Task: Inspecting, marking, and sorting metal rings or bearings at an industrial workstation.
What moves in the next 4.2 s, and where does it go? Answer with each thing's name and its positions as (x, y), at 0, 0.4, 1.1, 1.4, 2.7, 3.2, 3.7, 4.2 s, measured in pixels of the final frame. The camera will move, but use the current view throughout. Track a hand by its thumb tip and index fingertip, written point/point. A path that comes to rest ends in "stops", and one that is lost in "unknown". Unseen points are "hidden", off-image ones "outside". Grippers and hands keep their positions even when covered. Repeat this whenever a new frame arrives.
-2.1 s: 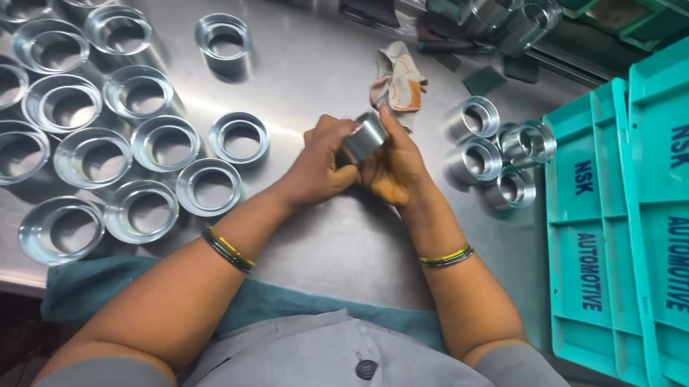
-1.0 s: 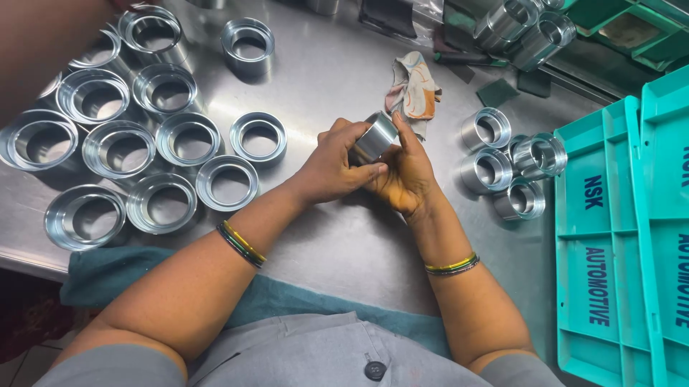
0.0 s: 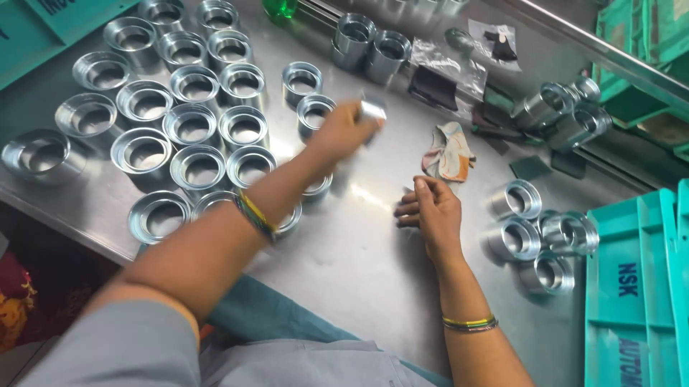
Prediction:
shiny steel ring: (371, 113) (311, 32) (310, 40) (310, 40) hidden hidden hidden hidden
shiny steel ring: (315, 114) (315, 114) (315, 114) (315, 114) (315, 114) (315, 114) (315, 114) (305, 164)
shiny steel ring: (301, 83) (301, 83) (322, 106) (382, 157) (410, 184) (390, 177) (377, 186) (509, 183)
left hand: (382, 123)/(376, 126) (303, 47)/(311, 31) (343, 135)/(327, 113) (396, 156)/(395, 159) (396, 217)/(403, 174) (378, 170)/(384, 175) (351, 157)/(382, 161) (363, 179)/(331, 147)
right hand: (419, 182)/(410, 181) (415, 188)/(412, 184) (412, 181)/(409, 180) (418, 177)/(401, 183) (414, 191)/(411, 167) (420, 183)/(400, 185) (387, 210)/(398, 175) (474, 190)/(493, 172)

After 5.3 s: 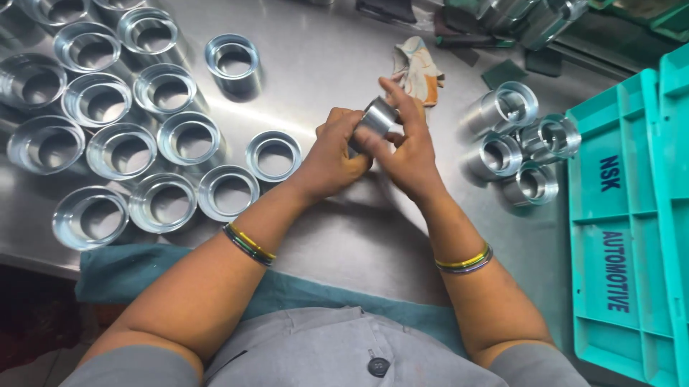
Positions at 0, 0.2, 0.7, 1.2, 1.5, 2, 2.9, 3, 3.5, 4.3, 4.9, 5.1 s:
shiny steel ring: (376, 125) (369, 124) (370, 123) (355, 122) (352, 149) (469, 118) (459, 128) stops
shiny steel ring: (233, 63) (233, 63) (233, 63) (233, 63) (233, 63) (333, 101) (402, 123) (405, 119) (401, 120) (376, 127) (351, 124) (358, 127)
white and orange rag: (417, 71) (417, 71) (417, 71) (417, 71) (417, 71) (417, 71) (417, 71) (417, 71) (417, 71) (417, 71) (390, 102) (392, 97)
left hand: (367, 157)/(374, 118) (365, 156)/(371, 116) (368, 155)/(371, 114) (354, 123)/(358, 112) (333, 106)/(332, 107) (343, 128)/(331, 119) (371, 158)/(377, 120) (371, 154)/(379, 119) (374, 157)/(377, 116) (373, 155)/(374, 112) (368, 143)/(362, 103) (375, 145)/(373, 105)
right hand: (376, 116)/(379, 86) (384, 113)/(367, 100) (392, 107)/(369, 102) (392, 110)/(370, 110) (374, 140)/(368, 150) (449, 128)/(446, 118) (390, 117)/(375, 105) (388, 121)/(379, 106) (386, 120)/(380, 96) (399, 102)/(382, 107) (375, 104)/(383, 88) (385, 88)/(392, 91)

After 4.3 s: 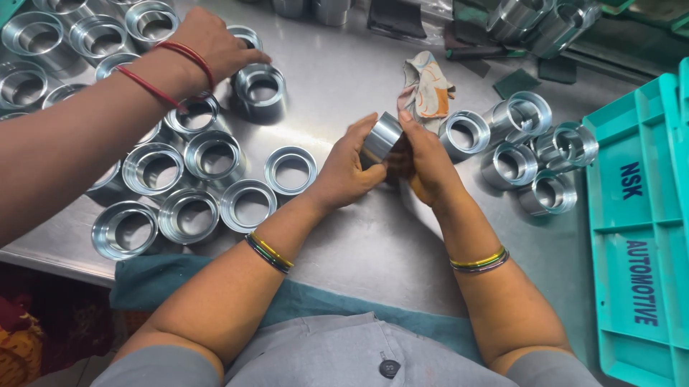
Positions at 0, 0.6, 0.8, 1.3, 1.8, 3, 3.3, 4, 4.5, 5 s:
shiny steel ring: (381, 138) (365, 133) (372, 134) (361, 146) (377, 133) (381, 154) (375, 156) (386, 134) (403, 136) (397, 142)
white and orange rag: (426, 87) (400, 114) (402, 110) (376, 126) (412, 88) stops
dark green sandpaper piece: (516, 84) (516, 84) (516, 84) (516, 84) hidden hidden hidden (455, 59) (473, 77) (473, 77)
left hand: (383, 166)/(383, 124) (378, 155)/(372, 116) (384, 156)/(383, 118) (395, 160)/(378, 127) (379, 159)/(387, 126) (379, 173)/(386, 143) (380, 168)/(382, 136) (382, 161)/(390, 120) (387, 172)/(395, 124) (386, 168)/(390, 128)
right hand: (408, 115)/(391, 120) (383, 117)/(391, 102) (393, 102)/(400, 104) (376, 133)/(386, 128) (436, 51)/(439, 48) (376, 111)/(362, 98) (373, 119)/(363, 90) (421, 94)/(431, 66) (389, 146)/(404, 104) (391, 152)/(396, 113)

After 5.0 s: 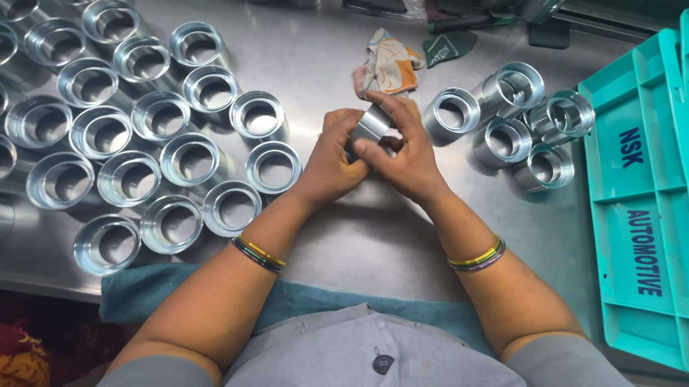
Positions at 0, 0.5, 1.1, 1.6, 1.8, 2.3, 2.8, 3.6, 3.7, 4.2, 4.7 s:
shiny steel ring: (371, 128) (375, 142) (522, 132) stops
shiny steel ring: (257, 116) (257, 116) (334, 106) (369, 117) (365, 119) (364, 124) (360, 122) (291, 37) (279, 14) outside outside
shiny steel ring: (196, 46) (196, 46) (196, 46) (196, 46) (196, 46) (196, 46) (196, 46) (196, 46) (196, 46) (195, 50) (371, 111)
left hand: (368, 155)/(366, 113) (344, 103)/(344, 111) (355, 131)/(340, 123) (368, 146)/(369, 119) (369, 146)/(370, 120) (383, 148)/(374, 117) (375, 146)/(369, 113) (308, 62)/(302, 47) (295, 46)/(298, 28) (235, 57)/(212, 45) (371, 142)/(365, 108)
right hand: (367, 139)/(370, 97) (407, 132)/(395, 145) (460, 116)/(467, 104) (399, 103)/(361, 120) (371, 131)/(371, 94) (395, 104)/(355, 130) (383, 113)/(365, 114) (386, 112)/(367, 112) (381, 116)/(366, 114) (366, 121)/(354, 119) (401, 96)/(348, 119)

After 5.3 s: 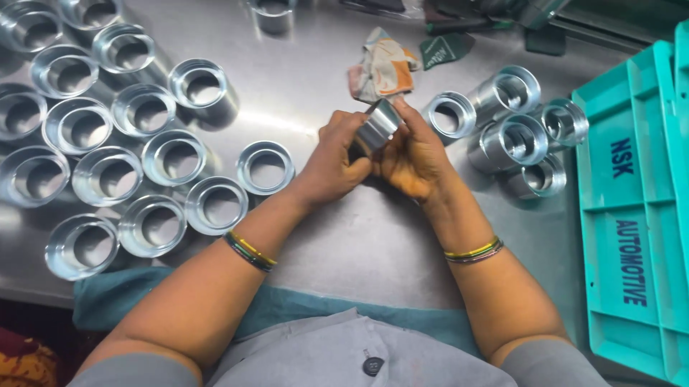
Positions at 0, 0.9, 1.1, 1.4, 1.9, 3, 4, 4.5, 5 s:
shiny steel ring: (201, 90) (201, 90) (201, 90) (201, 90) (201, 90) (201, 90) (201, 90) (201, 90) (327, 102)
shiny steel ring: (378, 126) (374, 124) (356, 121) (356, 143) (478, 99) stops
shiny steel ring: (265, 169) (265, 169) (265, 169) (265, 169) (322, 133) (377, 138) (367, 135) (364, 162) (467, 162)
left hand: (364, 158)/(372, 117) (366, 159)/(371, 117) (351, 118)/(358, 118) (341, 99)/(341, 127) (351, 172)/(326, 164) (370, 169)/(382, 124) (379, 156)/(379, 125) (342, 117)/(325, 103) (340, 118)/(324, 112)
right hand: (400, 104)/(369, 117) (388, 109)/(368, 99) (398, 111)/(376, 115) (382, 127)/(369, 128) (450, 133)/(470, 126) (398, 110)/(362, 121) (374, 136)/(376, 102) (373, 175)/(374, 174) (394, 143)/(390, 131)

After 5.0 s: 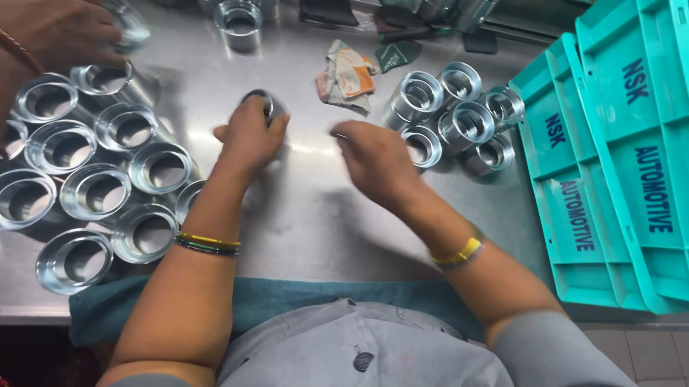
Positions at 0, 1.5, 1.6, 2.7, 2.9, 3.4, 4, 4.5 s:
shiny steel ring: (258, 109) (303, 126) (305, 128) (433, 133) (422, 138) stops
shiny steel ring: hidden (181, 125) (181, 125) (249, 108) (260, 108) (319, 117) stops
left hand: (288, 124)/(271, 119) (318, 158)/(317, 108) (318, 158)/(315, 109) (291, 126)/(246, 101) (289, 131)/(266, 123) (320, 148)/(318, 113) stops
right hand: (341, 144)/(335, 132) (321, 134)/(320, 98) (336, 113)/(318, 109) (417, 155)/(429, 145) (366, 143)/(377, 119) (338, 111)/(321, 102) (330, 118)/(323, 93) (329, 125)/(323, 98)

